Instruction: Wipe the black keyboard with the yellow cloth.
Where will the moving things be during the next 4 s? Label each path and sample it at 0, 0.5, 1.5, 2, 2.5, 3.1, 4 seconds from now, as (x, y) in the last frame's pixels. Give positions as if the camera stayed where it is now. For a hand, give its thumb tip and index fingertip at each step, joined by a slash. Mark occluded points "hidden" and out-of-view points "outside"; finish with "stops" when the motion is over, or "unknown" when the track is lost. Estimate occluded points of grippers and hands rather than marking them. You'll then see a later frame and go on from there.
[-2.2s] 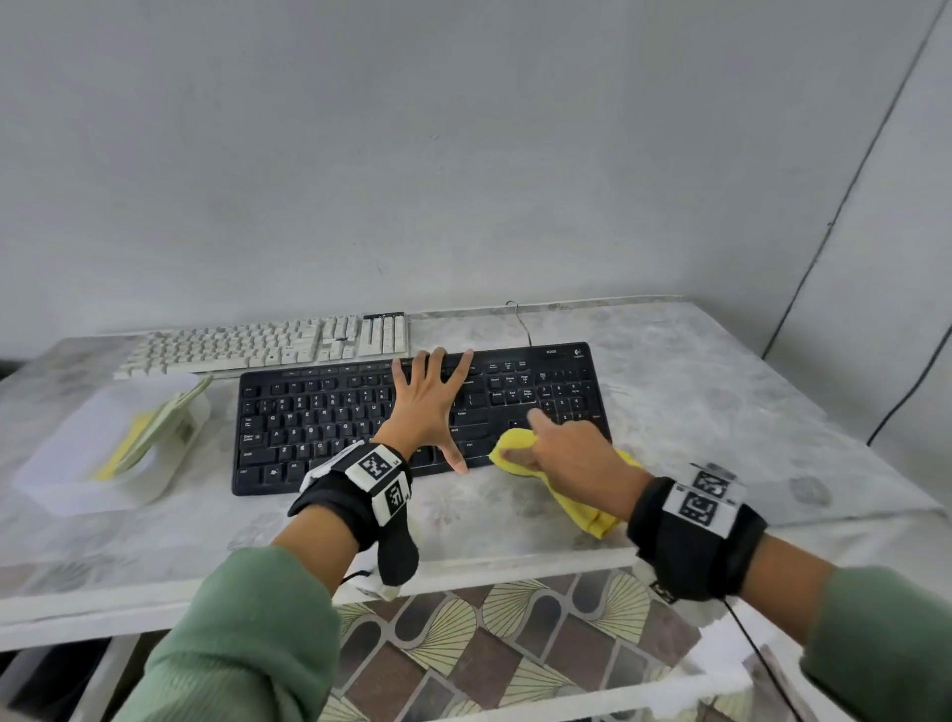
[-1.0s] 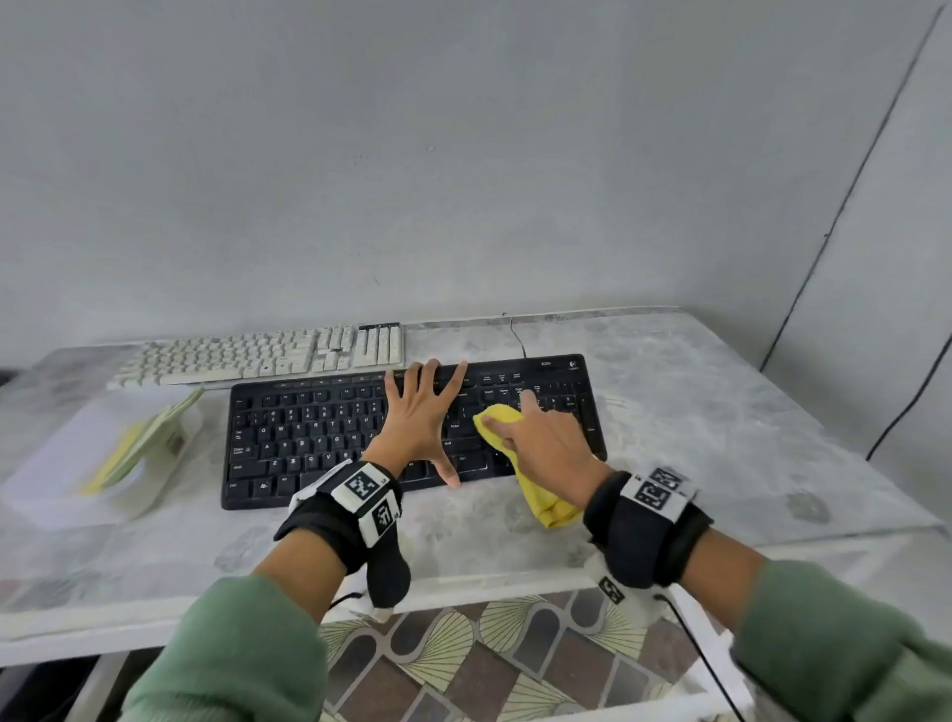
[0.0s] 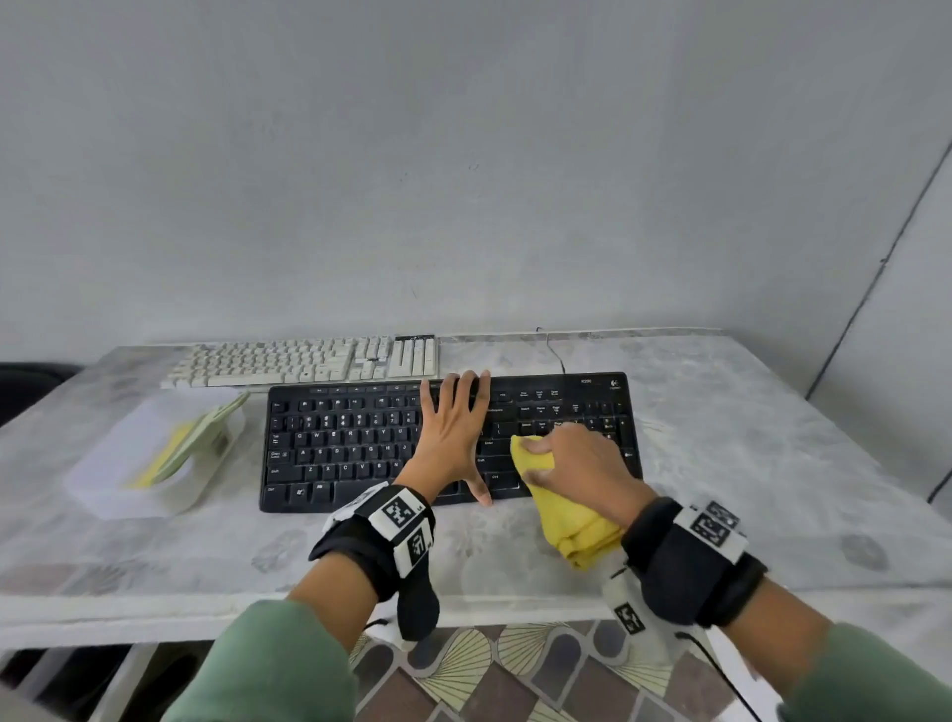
yellow cloth: (565, 509) (542, 455) (591, 475) (594, 473) (584, 470) (571, 509) (627, 449)
right hand: (521, 466)/(518, 433) (527, 404)/(516, 372) (582, 417)/(556, 395) (588, 418)/(558, 397) (573, 420)/(543, 397) (544, 457)/(532, 435) (596, 401)/(591, 374)

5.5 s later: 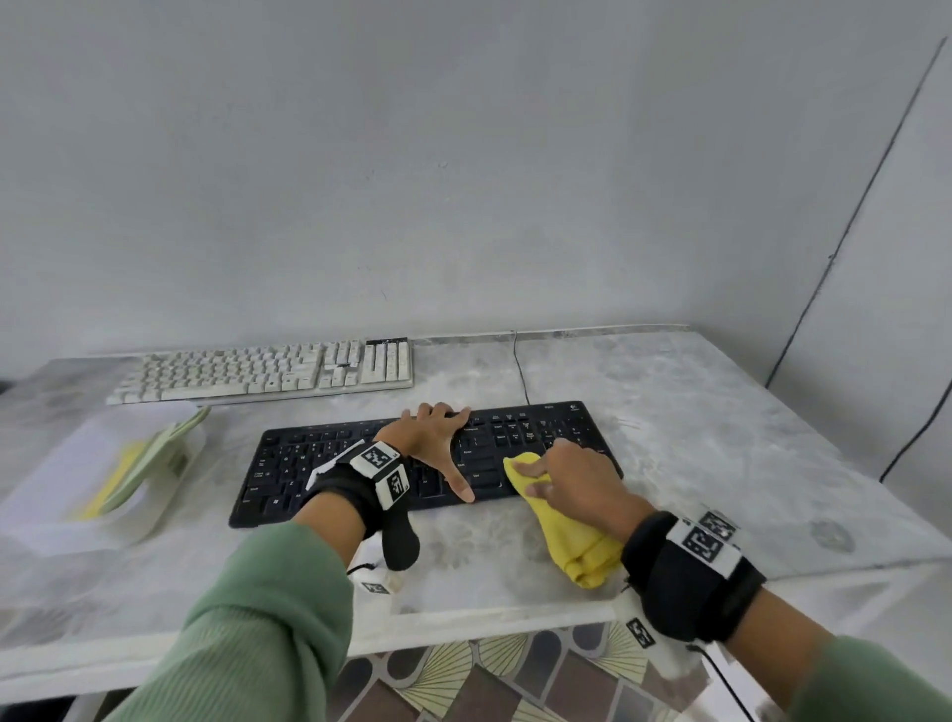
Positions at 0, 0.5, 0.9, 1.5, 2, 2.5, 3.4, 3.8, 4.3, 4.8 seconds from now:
yellow cloth: (565, 527) (573, 514) (557, 507) (371, 549) (417, 562) (454, 557) (372, 572) (499, 557) (531, 555) (536, 554)
black keyboard: (427, 462) (433, 460) (430, 462) (442, 446) (437, 445) (427, 450) stops
left hand: (468, 498)/(467, 406) (256, 516)/(287, 411) (269, 524)/(298, 418) (273, 540)/(283, 394) (272, 541)/(278, 395) (274, 538)/(282, 395) stops
right hand: (522, 481)/(507, 458) (518, 481)/(506, 446) (517, 468)/(504, 427) (336, 514)/(312, 495) (382, 511)/(367, 488) (442, 530)/(404, 492) (356, 569)/(325, 543) (504, 549)/(458, 518) (521, 544)/(482, 514) (513, 497)/(492, 482)

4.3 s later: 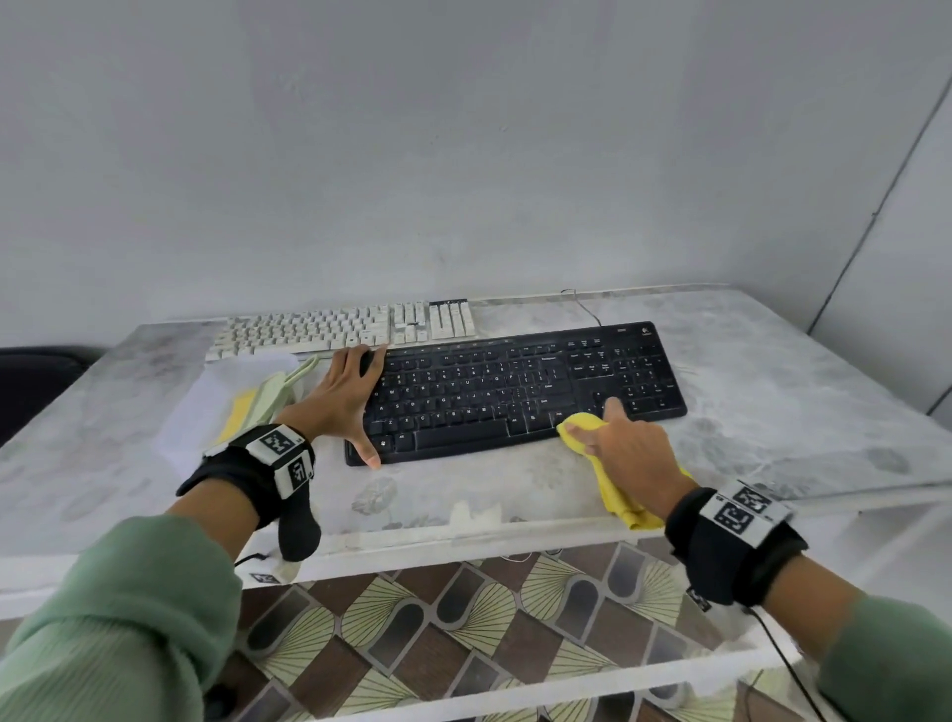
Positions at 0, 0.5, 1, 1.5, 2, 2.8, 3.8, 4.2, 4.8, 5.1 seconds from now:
yellow cloth: (613, 479) (619, 477) (462, 464) (579, 449) (537, 453) (603, 457) (444, 384) (448, 367) (452, 368) (471, 373)
right hand: (601, 472)/(567, 445) (596, 429)/(573, 418) (433, 422)/(417, 407) (560, 399)/(544, 390) (518, 411)/(500, 392) (573, 416)/(565, 390) (427, 352)/(409, 328) (423, 337)/(413, 311) (432, 334)/(426, 307) (455, 338)/(445, 314)

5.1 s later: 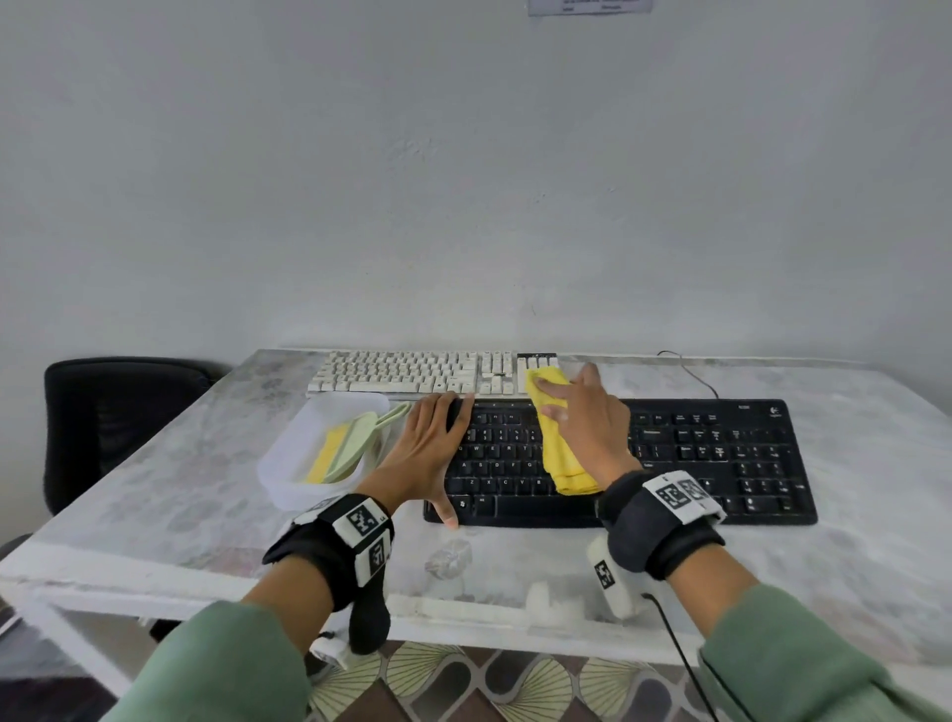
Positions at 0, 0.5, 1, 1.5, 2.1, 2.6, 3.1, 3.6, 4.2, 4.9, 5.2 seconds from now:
yellow cloth: (561, 439) (553, 443) (639, 436) (640, 449) (649, 480) (636, 430) (639, 459) (640, 447) (622, 460) (592, 475) (654, 461)
right hand: (547, 401)/(539, 374) (541, 405)/(531, 381) (632, 392)/(630, 370) (629, 406)/(631, 379) (623, 439)/(631, 397) (607, 417)/(625, 389) (620, 429)/(638, 387) (624, 404)/(634, 369) (619, 409)/(622, 405) (585, 428)/(586, 407) (656, 412)/(657, 391)

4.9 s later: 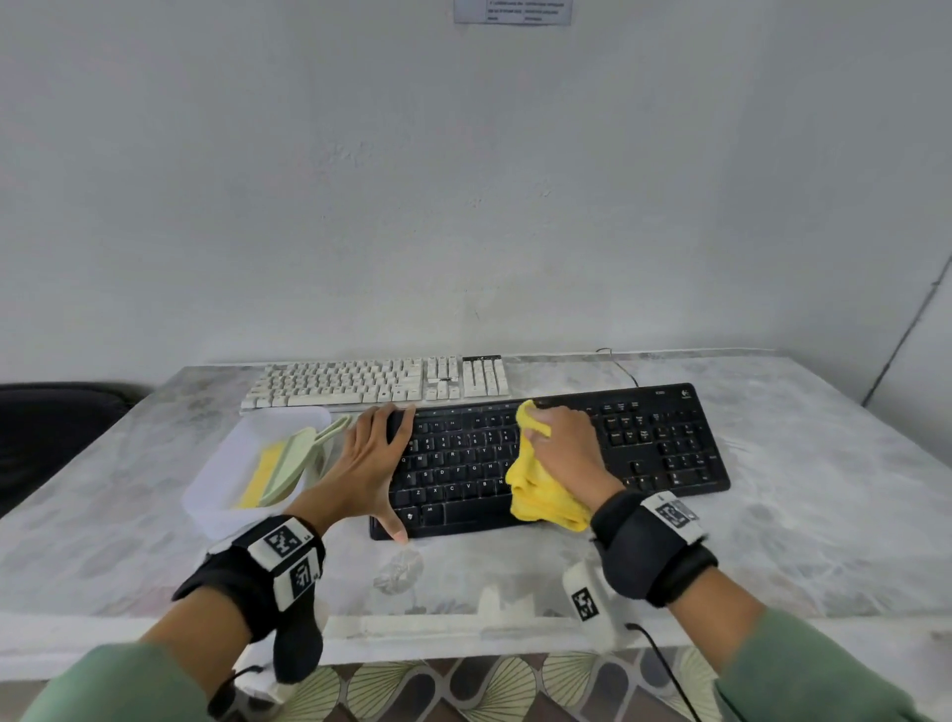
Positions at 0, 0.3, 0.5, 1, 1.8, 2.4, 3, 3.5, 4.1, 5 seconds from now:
yellow cloth: (537, 473) (594, 454) (560, 481) (563, 470) (561, 489) (619, 454) (637, 463) (604, 463) (673, 541) (639, 466)
black keyboard: (546, 460) (546, 459) (547, 460) (545, 461) (544, 461) (542, 462) (545, 459) (545, 460) (545, 461) (525, 473)
left hand: (414, 541)/(410, 404) (415, 542)/(409, 405) (415, 541)/(410, 405) (416, 541)/(411, 404) (416, 540)/(410, 405) (416, 540)/(410, 404) (415, 541)/(409, 406) (415, 542)/(409, 405) (413, 539)/(411, 408) (413, 531)/(411, 433)
right hand: (528, 428)/(528, 407) (593, 407)/(594, 387) (554, 433)/(554, 423) (545, 432)/(530, 405) (553, 438)/(536, 425) (581, 422)/(565, 402) (610, 435)/(588, 417) (579, 435)/(557, 415) (621, 505)/(614, 485) (596, 435)/(583, 420)

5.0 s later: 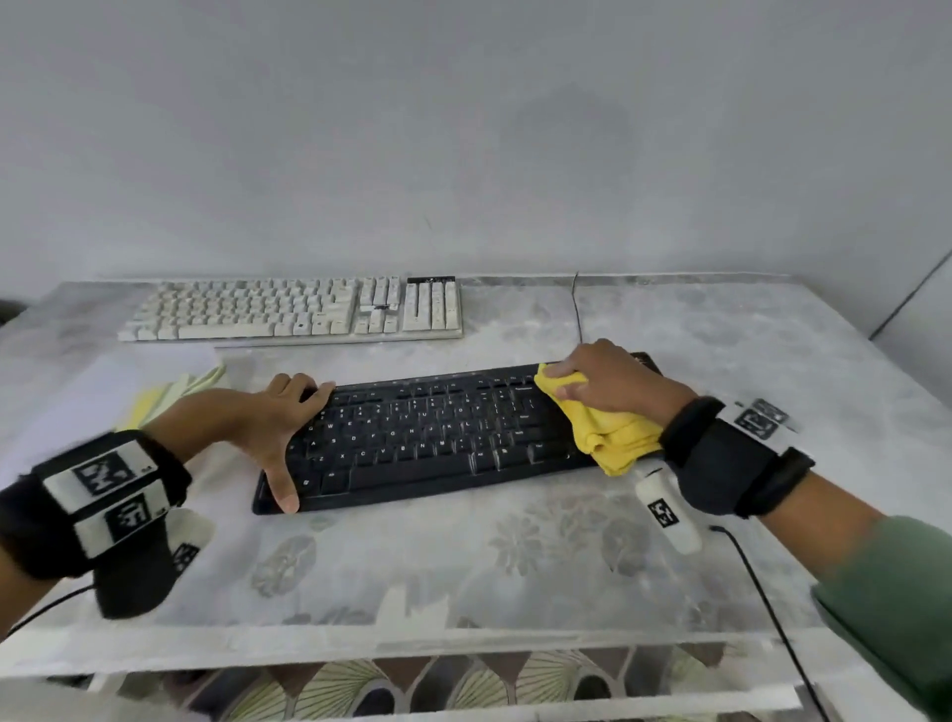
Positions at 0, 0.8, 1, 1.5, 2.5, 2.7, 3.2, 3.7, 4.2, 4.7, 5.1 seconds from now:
yellow cloth: (604, 426) (662, 424) (577, 372) (383, 361) (464, 350) (448, 338) (487, 341) (425, 351) (387, 373) (399, 362) (390, 383)
black keyboard: (464, 432) (478, 426) (478, 430) (473, 417) (486, 416) (491, 416) (493, 415) (486, 411) (481, 412) (486, 412) (490, 416)
left hand: (303, 517)/(327, 378) (321, 503)/(329, 380) (316, 502)/(299, 394) (299, 486)/(294, 420) (302, 479)/(286, 438) (306, 468)/(283, 443) (287, 490)/(280, 408) (294, 478)/(287, 435) (286, 478)/(285, 435) (291, 476)/(285, 440) (299, 476)/(286, 428)
right hand: (555, 388)/(542, 366) (597, 428)/(560, 422) (513, 362)/(484, 342) (325, 370)/(289, 354) (425, 378)/(396, 383) (405, 361)/(367, 361) (447, 366)/(415, 370) (376, 375)/(344, 379) (341, 397)/(312, 405) (354, 387)/(324, 397) (338, 403)/(302, 402)

